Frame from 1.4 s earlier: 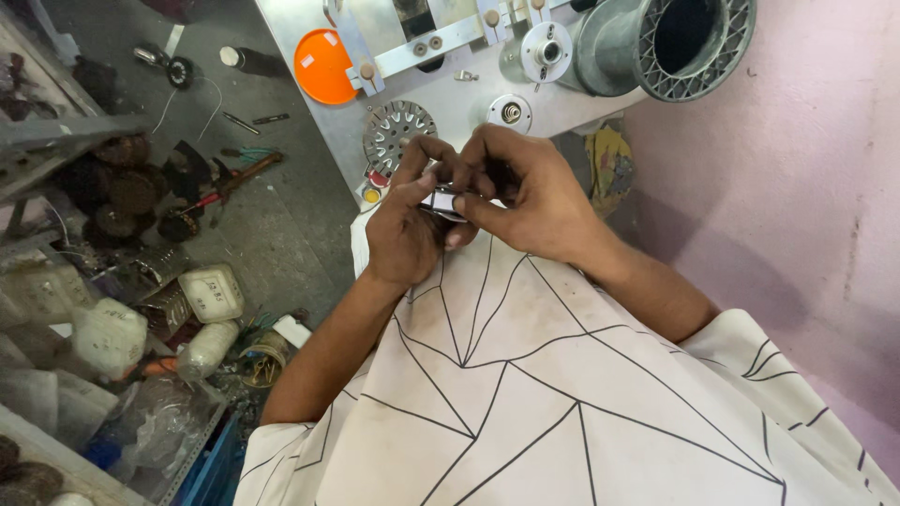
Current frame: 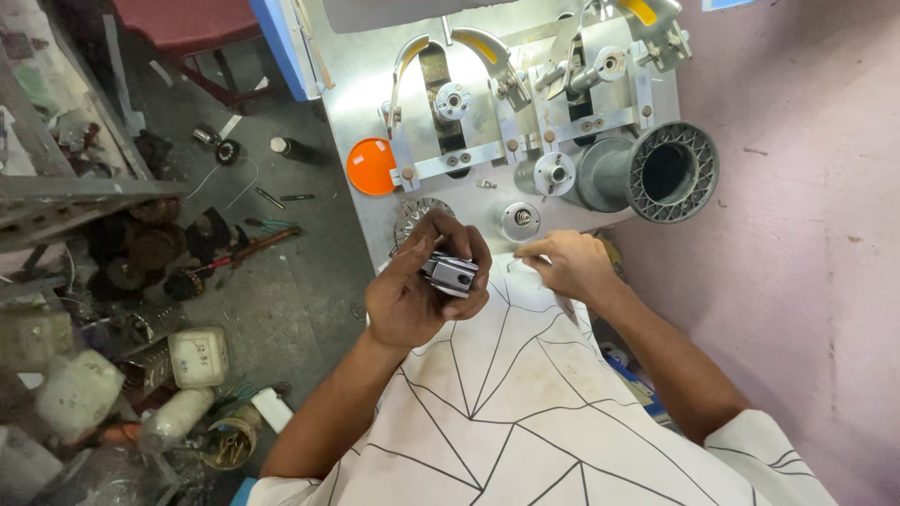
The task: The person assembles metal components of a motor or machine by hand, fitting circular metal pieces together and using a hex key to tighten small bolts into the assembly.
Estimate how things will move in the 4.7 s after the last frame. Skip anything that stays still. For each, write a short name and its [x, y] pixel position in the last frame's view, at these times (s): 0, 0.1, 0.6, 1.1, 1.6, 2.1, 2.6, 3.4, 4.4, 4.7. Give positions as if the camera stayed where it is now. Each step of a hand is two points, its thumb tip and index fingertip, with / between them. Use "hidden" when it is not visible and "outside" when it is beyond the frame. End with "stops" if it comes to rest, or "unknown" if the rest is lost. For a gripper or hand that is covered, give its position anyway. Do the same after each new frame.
small slotted cylindrical metal part: [450, 273] [450, 273] [457, 267] [462, 273] [468, 272] [470, 276] [472, 279] [470, 274] [446, 250] [420, 226]
L-shaped hex key: [522, 256] [540, 243] [537, 286] [536, 301] [507, 321] [515, 323] [516, 305] [517, 278] [506, 262] [520, 257]
left hand: [422, 234]/[454, 254] [420, 234]/[454, 253] [425, 229]/[458, 249] [436, 236]/[464, 253] [443, 235]/[474, 249] [445, 236]/[478, 251] [452, 240]/[482, 254] [460, 225]/[490, 254] [418, 215]/[453, 211] [384, 196]/[428, 196]
right hand: [527, 259]/[518, 250] [530, 250]/[520, 237] [544, 283]/[535, 280] [510, 300]/[525, 291] [502, 309]/[501, 297] [496, 324]/[510, 304] [495, 337]/[512, 320] [515, 281]/[531, 262] [498, 268]/[499, 250] [513, 260]/[508, 238]

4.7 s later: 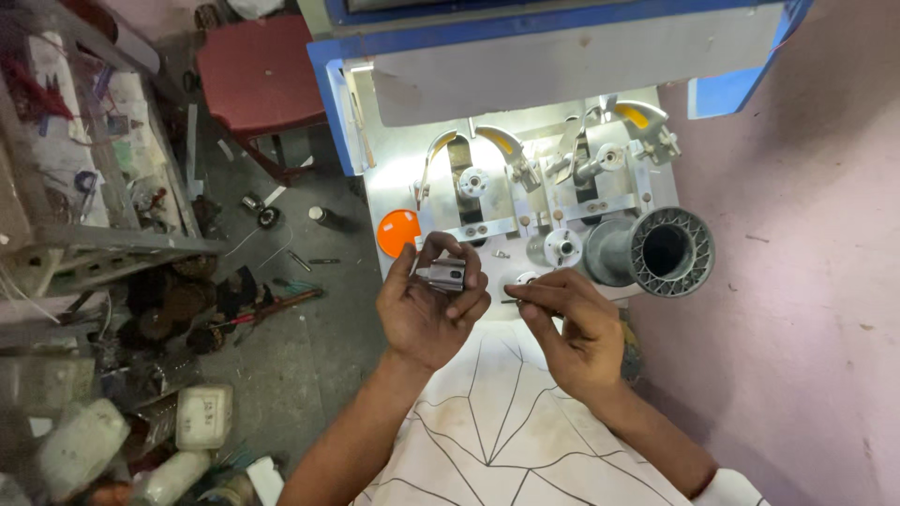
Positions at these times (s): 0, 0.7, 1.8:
small slotted cylindrical metal part: [443, 274] [459, 312] [474, 311]
L-shaped hex key: [529, 305] [522, 350] [524, 348]
left hand: [414, 247]/[451, 249] [421, 280]/[461, 265] [430, 271]/[490, 264]
right hand: [522, 307]/[518, 287] [471, 353]/[486, 281] [484, 345]/[488, 287]

